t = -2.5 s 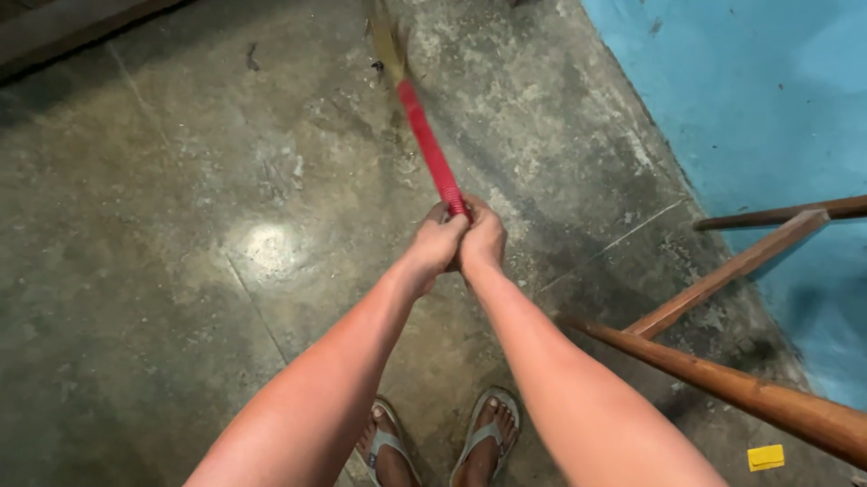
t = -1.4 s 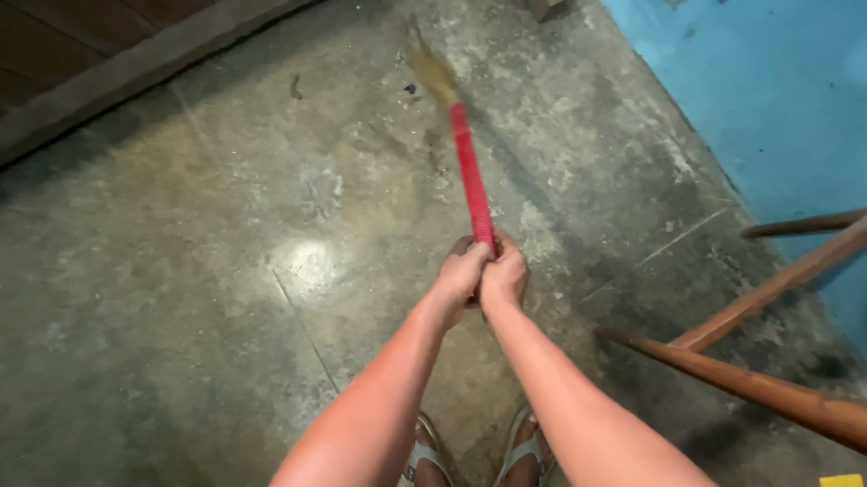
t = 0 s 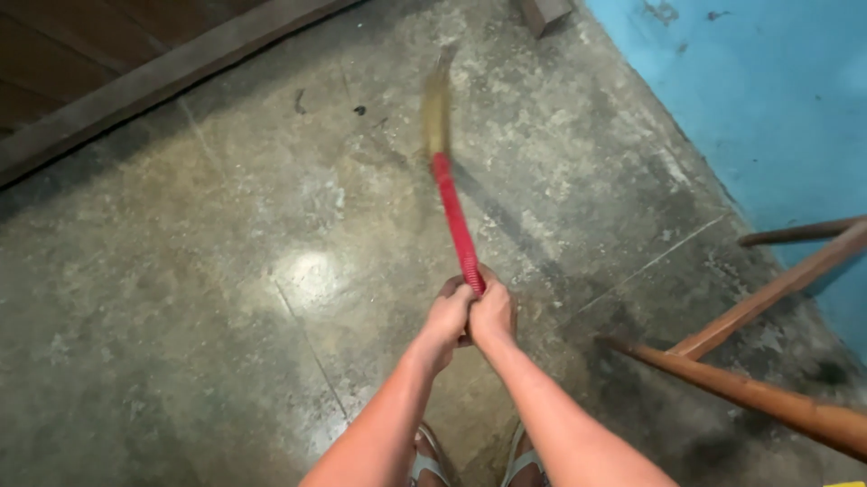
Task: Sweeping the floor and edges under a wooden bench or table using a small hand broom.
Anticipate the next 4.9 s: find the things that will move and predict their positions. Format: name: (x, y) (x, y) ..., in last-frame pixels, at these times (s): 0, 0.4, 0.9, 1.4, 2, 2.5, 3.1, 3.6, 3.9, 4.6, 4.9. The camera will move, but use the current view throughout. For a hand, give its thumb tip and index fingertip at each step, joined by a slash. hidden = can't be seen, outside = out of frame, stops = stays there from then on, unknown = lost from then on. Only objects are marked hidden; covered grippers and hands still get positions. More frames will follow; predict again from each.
red-handled grass broom: (444, 183) (471, 175) (448, 174) (434, 178) (474, 137) (441, 148) (429, 139) (447, 138) (423, 113) (426, 155) (397, 189)
left hand: (473, 285)/(476, 277) (476, 286)/(476, 275) (470, 284)/(470, 273) (463, 281)/(463, 270) (499, 215)/(503, 212) (477, 215)/(483, 217) (478, 205)/(474, 195) (472, 204)/(473, 201) (458, 171)/(461, 167) (442, 225)/(451, 233) (434, 247)/(441, 259)
right hand: (474, 279)/(477, 263) (483, 275)/(485, 262) (471, 278)/(474, 259) (464, 275)/(465, 256) (497, 213)/(500, 200) (472, 212)/(476, 201) (467, 205)/(465, 193) (472, 199)/(463, 193) (458, 166)/(455, 157) (437, 205)/(445, 194) (427, 248)/(420, 230)

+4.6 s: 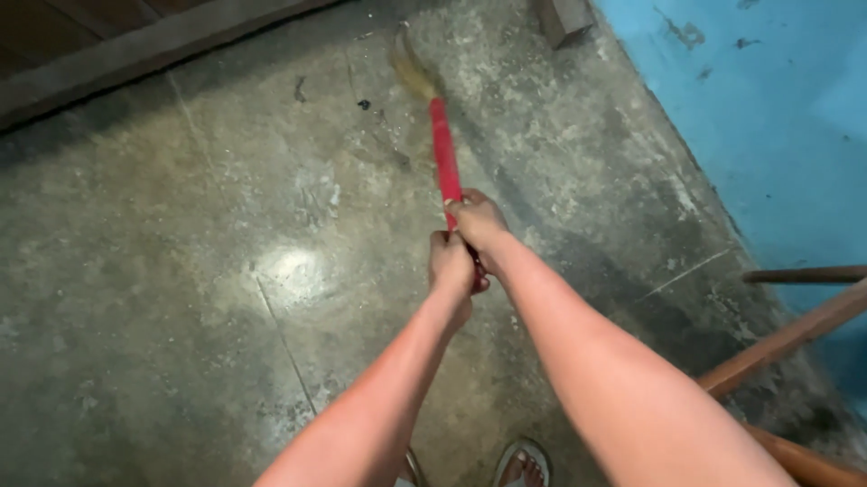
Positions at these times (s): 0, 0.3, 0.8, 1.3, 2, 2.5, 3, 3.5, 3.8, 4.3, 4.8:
red-handled grass broom: (444, 149) (409, 183) (435, 200) (507, 204) (508, 176) (546, 102) (515, 66) (500, 80) (487, 90) (523, 49) (463, 70)
left hand: (455, 227)/(463, 236) (444, 250)/(450, 263) (471, 291)/(484, 297) (512, 287)/(520, 300) (513, 256)/(517, 273) (531, 198)/(540, 210) (521, 116)/(510, 125) (531, 136)/(515, 140) (526, 118)/(529, 127) (537, 95)/(532, 97) (478, 106)/(471, 116)
right hand: (450, 204)/(459, 193) (434, 249)/(427, 228) (465, 282)/(458, 249) (508, 278)/(522, 246) (504, 250)/(517, 221) (532, 187)/(538, 160) (517, 121)/(517, 112) (524, 143)/(515, 123) (517, 132)/(507, 120) (529, 110)/(527, 89) (494, 133)/(485, 97)

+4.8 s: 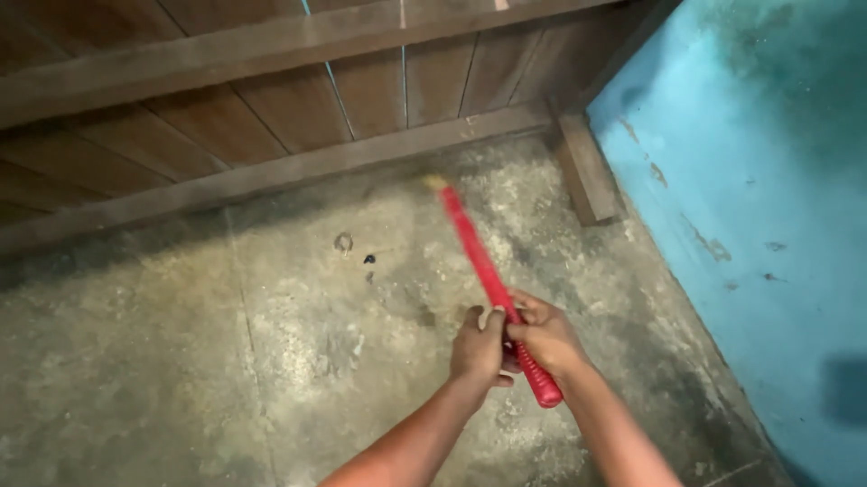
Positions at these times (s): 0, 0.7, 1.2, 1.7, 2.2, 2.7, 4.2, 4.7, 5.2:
red-handled grass broom: (484, 268) (440, 302) (419, 291) (349, 286) (347, 274) (356, 278) (418, 305) (475, 415) outside
small black clip: (368, 258) (368, 258) (368, 258) (368, 258) (368, 258) (368, 258) hidden (511, 357) (633, 404)
left hand: (498, 310)/(488, 308) (503, 336)/(467, 321) (457, 333)/(446, 331) (354, 333)/(350, 315) (364, 300)/(345, 282) (366, 292)/(370, 303) (435, 294)/(431, 303) (514, 392)/(506, 405) (616, 396)/(636, 460)
right hand: (510, 330)/(502, 291) (499, 360)/(481, 327) (442, 345)/(439, 320) (356, 348)/(353, 312) (374, 284)/(371, 282) (390, 266)/(389, 262) (458, 250)/(446, 241) (533, 350)/(529, 351) (656, 402)/(632, 371)

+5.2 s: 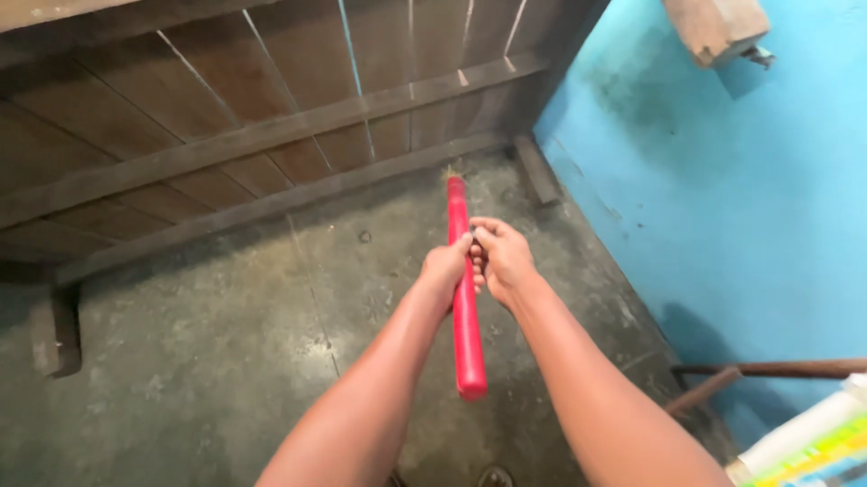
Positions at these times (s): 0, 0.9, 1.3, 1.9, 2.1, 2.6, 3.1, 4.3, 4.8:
red-handled grass broom: (462, 271) (492, 231) (520, 232) (674, 272) (690, 289) (788, 340) outside (633, 311) (517, 244)
small black clip: (473, 233) (619, 98) (659, 177) (846, 297) outside outside outside outside outside
left hand: (468, 232)/(478, 253) (511, 184)/(506, 212) (549, 192)/(535, 216) (721, 242)/(686, 256) (732, 263)/(703, 273) (841, 323)/(799, 323) outside (660, 303)/(630, 302) (508, 235)/(515, 234)
right hand: (478, 230)/(473, 224) (622, 110)/(591, 100) (646, 161)/(648, 152) (779, 276)/(779, 269) (861, 315)/(856, 312) outside outside (662, 320)/(642, 331) (514, 234)/(504, 248)

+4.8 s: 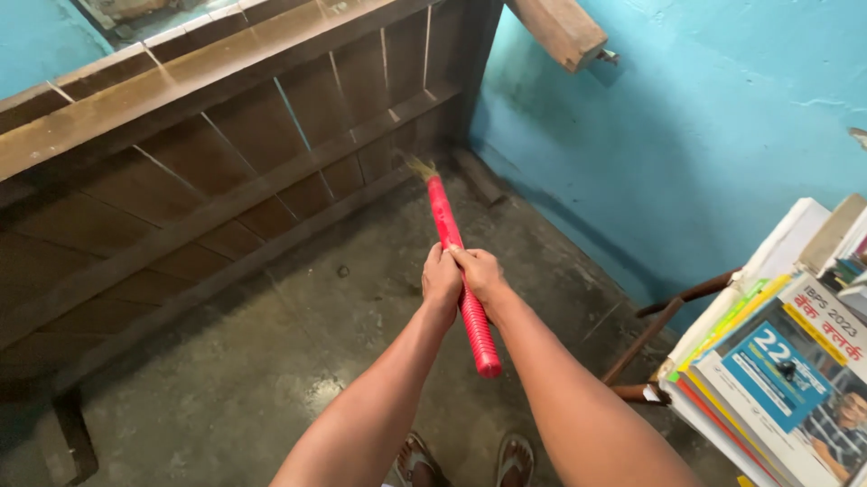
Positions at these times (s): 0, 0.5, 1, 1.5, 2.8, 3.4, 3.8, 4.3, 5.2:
red-handled grass broom: (457, 254) (467, 228) (483, 196) (483, 205) (468, 208) (465, 186) (486, 157) (444, 149) (448, 139)
left hand: (447, 250)/(454, 247) (456, 228)/(462, 224) (472, 189)/(477, 194) (478, 209)/(478, 210) (479, 196)/(466, 202) (479, 182)/(468, 186) (481, 197)/(457, 191) (461, 159)/(439, 163) (478, 157)/(454, 147)
right hand: (452, 247)/(449, 260) (456, 226)/(458, 230) (475, 198)/(475, 201) (479, 219)/(486, 209) (471, 218)/(470, 208) (470, 212)/(469, 206) (475, 197)/(480, 204) (451, 174)/(455, 180) (458, 161)/(460, 156)

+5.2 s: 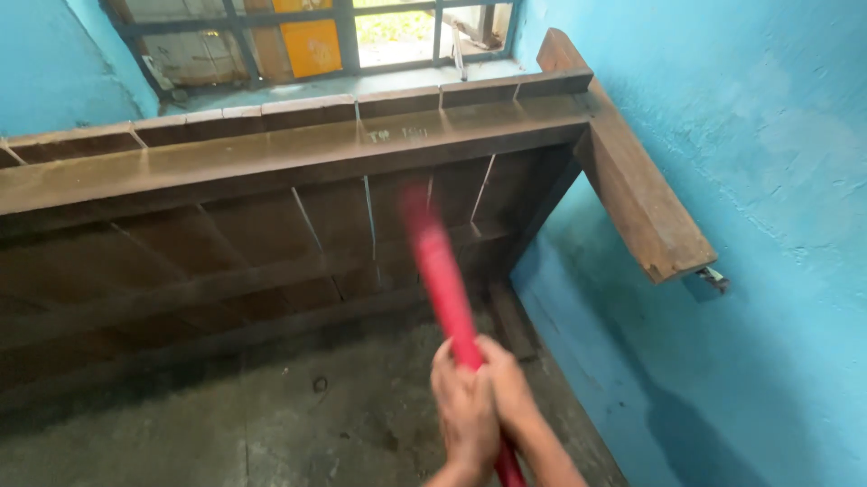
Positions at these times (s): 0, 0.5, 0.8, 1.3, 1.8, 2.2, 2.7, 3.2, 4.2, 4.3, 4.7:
red-handled grass broom: (458, 325) (442, 346) (428, 384) (393, 393) (410, 401) (435, 458) (463, 399) (454, 397) (491, 443) (527, 446) (560, 434)
left hand: (491, 371)/(463, 338) (448, 359)/(428, 345) (437, 403)/(420, 382) (409, 397)/(389, 398) (432, 439)/(419, 425) outside/(444, 486) (459, 474)/(440, 457) (454, 459)/(442, 435) outside outside outside
right hand: (462, 361)/(469, 349) (448, 352)/(446, 356) (412, 401)/(420, 388) (392, 403)/(392, 407) (413, 428)/(420, 401) (451, 483)/(446, 470) (457, 427)/(473, 408) (446, 433)/(460, 409) outside outside outside/(570, 483)

